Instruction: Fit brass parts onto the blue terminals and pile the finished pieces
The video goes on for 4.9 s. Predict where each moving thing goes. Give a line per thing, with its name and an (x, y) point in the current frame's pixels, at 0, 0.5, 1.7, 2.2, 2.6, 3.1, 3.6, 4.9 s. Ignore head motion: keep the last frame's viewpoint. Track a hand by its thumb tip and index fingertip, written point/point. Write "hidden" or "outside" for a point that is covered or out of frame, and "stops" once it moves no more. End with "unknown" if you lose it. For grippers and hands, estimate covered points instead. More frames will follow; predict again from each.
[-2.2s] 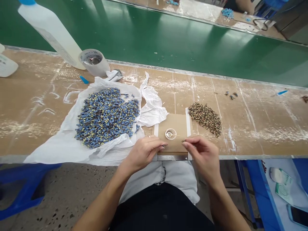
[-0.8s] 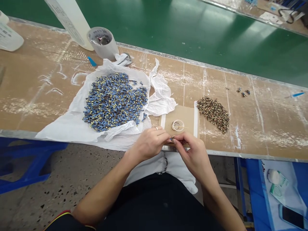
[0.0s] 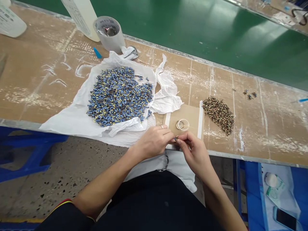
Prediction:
left hand: (174, 139)/(169, 142) (176, 141)/(176, 138) (174, 140)/(168, 146) (172, 140)/(166, 147) (174, 140)/(169, 146) (173, 141)/(166, 147) (173, 140)/(169, 147) (145, 97)/(142, 99)
right hand: (178, 140)/(178, 143) (182, 139)/(181, 139) (179, 138)/(179, 147) (176, 139)/(179, 148) (183, 138)/(180, 148) (176, 140)/(178, 149) (184, 139)/(179, 147) (252, 113)/(245, 114)

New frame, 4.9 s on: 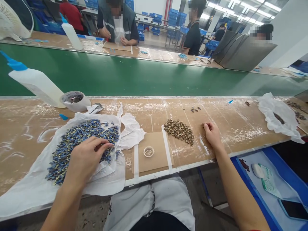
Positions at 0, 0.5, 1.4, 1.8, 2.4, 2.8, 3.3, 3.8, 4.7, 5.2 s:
small blue terminal: hidden hidden (132, 158) (136, 158) (139, 159) (139, 159) (140, 162) (144, 166) stops
thin wooden glue stick: (151, 153) (151, 153) (151, 153) (151, 153) (150, 153) (152, 153) (150, 152) (154, 157) (149, 162) (146, 164)
left hand: (110, 143)/(109, 145) (95, 151)/(102, 146) (132, 158)/(134, 159) (135, 161)/(139, 159) (138, 161)/(142, 160) (137, 161)/(141, 161) (138, 164)/(142, 164) (142, 167)/(146, 167) stops
right hand: (204, 123)/(202, 125) (205, 128)/(204, 129) (206, 128)/(205, 129) (177, 146)/(175, 145) (152, 153)/(152, 154) (154, 153)/(154, 151) (152, 151)/(150, 153) (159, 155)/(158, 155) (154, 161)/(152, 161) (150, 164)/(147, 165)

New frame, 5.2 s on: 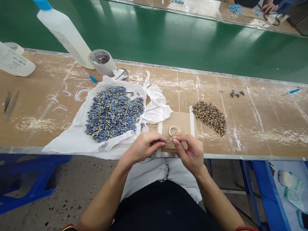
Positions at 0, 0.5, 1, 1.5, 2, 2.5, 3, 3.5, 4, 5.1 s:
small blue terminal: (165, 142) (164, 140) (166, 140) (164, 139) (163, 138) (163, 138) (163, 138) (171, 147) (175, 151) (176, 154)
small brass part: hidden hidden hidden hidden hidden (201, 130) (201, 132) (193, 141) (180, 149) (180, 151)
thin wooden glue stick: (170, 141) (168, 139) (177, 130) stops
left hand: (164, 143)/(168, 143) (163, 142)/(168, 141) (162, 142)/(166, 140) (162, 139)/(165, 139) (161, 139)/(164, 139) (161, 139)/(164, 138) (162, 139)/(165, 139) (170, 149)/(173, 148) (175, 153)/(175, 155) (174, 154)/(174, 158)
right hand: (175, 142)/(173, 142) (174, 140)/(172, 140) (183, 133)/(180, 130) (198, 119)/(195, 115) (199, 123)/(196, 124) (207, 127)/(203, 129) (204, 132)/(202, 133) (196, 145)/(194, 143) (181, 152)/(182, 150) (181, 156)/(182, 157)

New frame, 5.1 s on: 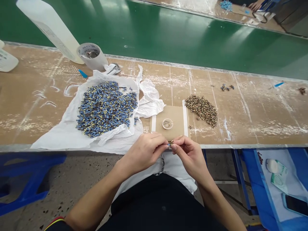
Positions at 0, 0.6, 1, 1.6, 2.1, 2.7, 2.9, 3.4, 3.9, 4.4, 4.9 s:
small blue terminal: (168, 145) (167, 149) (165, 148) (166, 141) (166, 141) (164, 143) (165, 141) (166, 141) (164, 145) (164, 143) (188, 132)
small brass part: (171, 142) (169, 146) (168, 146) (169, 139) (168, 139) hidden hidden hidden hidden (167, 141) (190, 131)
left hand: (166, 145)/(166, 149) (163, 147)/(163, 154) (163, 148)/(163, 153) (163, 142)/(161, 150) (165, 142)/(161, 149) (161, 143)/(157, 150) (162, 142)/(160, 149) (165, 142)/(160, 149) (161, 145)/(157, 152) (163, 143)/(157, 151) (153, 128)/(150, 128)
right hand: (173, 146)/(173, 148) (171, 149)/(172, 153) (169, 148)/(170, 152) (173, 141)/(170, 140) (169, 141)/(172, 149) (167, 142)/(170, 150) (168, 140)/(170, 150) (169, 140)/(171, 149) (165, 143)/(168, 152) (170, 142)/(167, 145) (193, 131)/(192, 133)

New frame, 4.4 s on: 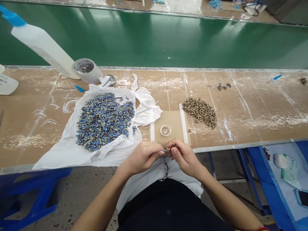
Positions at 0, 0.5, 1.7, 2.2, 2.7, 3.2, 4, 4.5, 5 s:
small blue terminal: (165, 151) (188, 138) hidden hidden hidden hidden hidden hidden hidden
small brass part: (167, 149) (189, 136) hidden hidden hidden hidden hidden hidden hidden
small blue terminal: hidden hidden hidden hidden hidden (140, 136) (145, 131) (151, 135) (151, 139)
left hand: (163, 151)/(158, 160) (152, 138)/(149, 137) (132, 130)/(131, 130) (133, 129)/(131, 131) (135, 130)/(135, 132) (140, 136)/(137, 141) (145, 131)/(148, 135) (149, 135)/(153, 137) (151, 138)/(154, 140)
right hand: (170, 149)/(168, 153) (192, 137)/(192, 138) (231, 107)/(230, 108) (232, 109)/(230, 109) (232, 109)/(230, 109) (232, 109)/(230, 109) (232, 108)/(230, 109) (233, 108)/(230, 109) (236, 109)/(232, 110)

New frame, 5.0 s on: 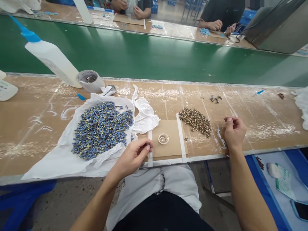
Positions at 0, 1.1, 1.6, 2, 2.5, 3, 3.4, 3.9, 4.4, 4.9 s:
small blue terminal: (150, 147) (153, 146) (156, 148) (157, 150) stops
thin wooden glue stick: (166, 139) (167, 138) (163, 140) (164, 139) (166, 148) (165, 149) (163, 149) (163, 149) (169, 139) (167, 139)
left hand: (150, 146)/(153, 149) (150, 147)/(155, 146) (153, 149)/(157, 151) (156, 152)/(159, 152) (158, 152)/(162, 152) (157, 152)/(162, 152) (157, 152)/(161, 152) (157, 152)/(161, 152) stops
right hand: (229, 119)/(225, 120) (172, 139)/(170, 136) (167, 138)/(164, 139) (169, 137)/(166, 139) (174, 146)/(171, 146) (171, 148)/(169, 148) (170, 149)/(168, 149) (168, 148)/(165, 149) (175, 140)/(172, 140) (196, 138)/(192, 135)

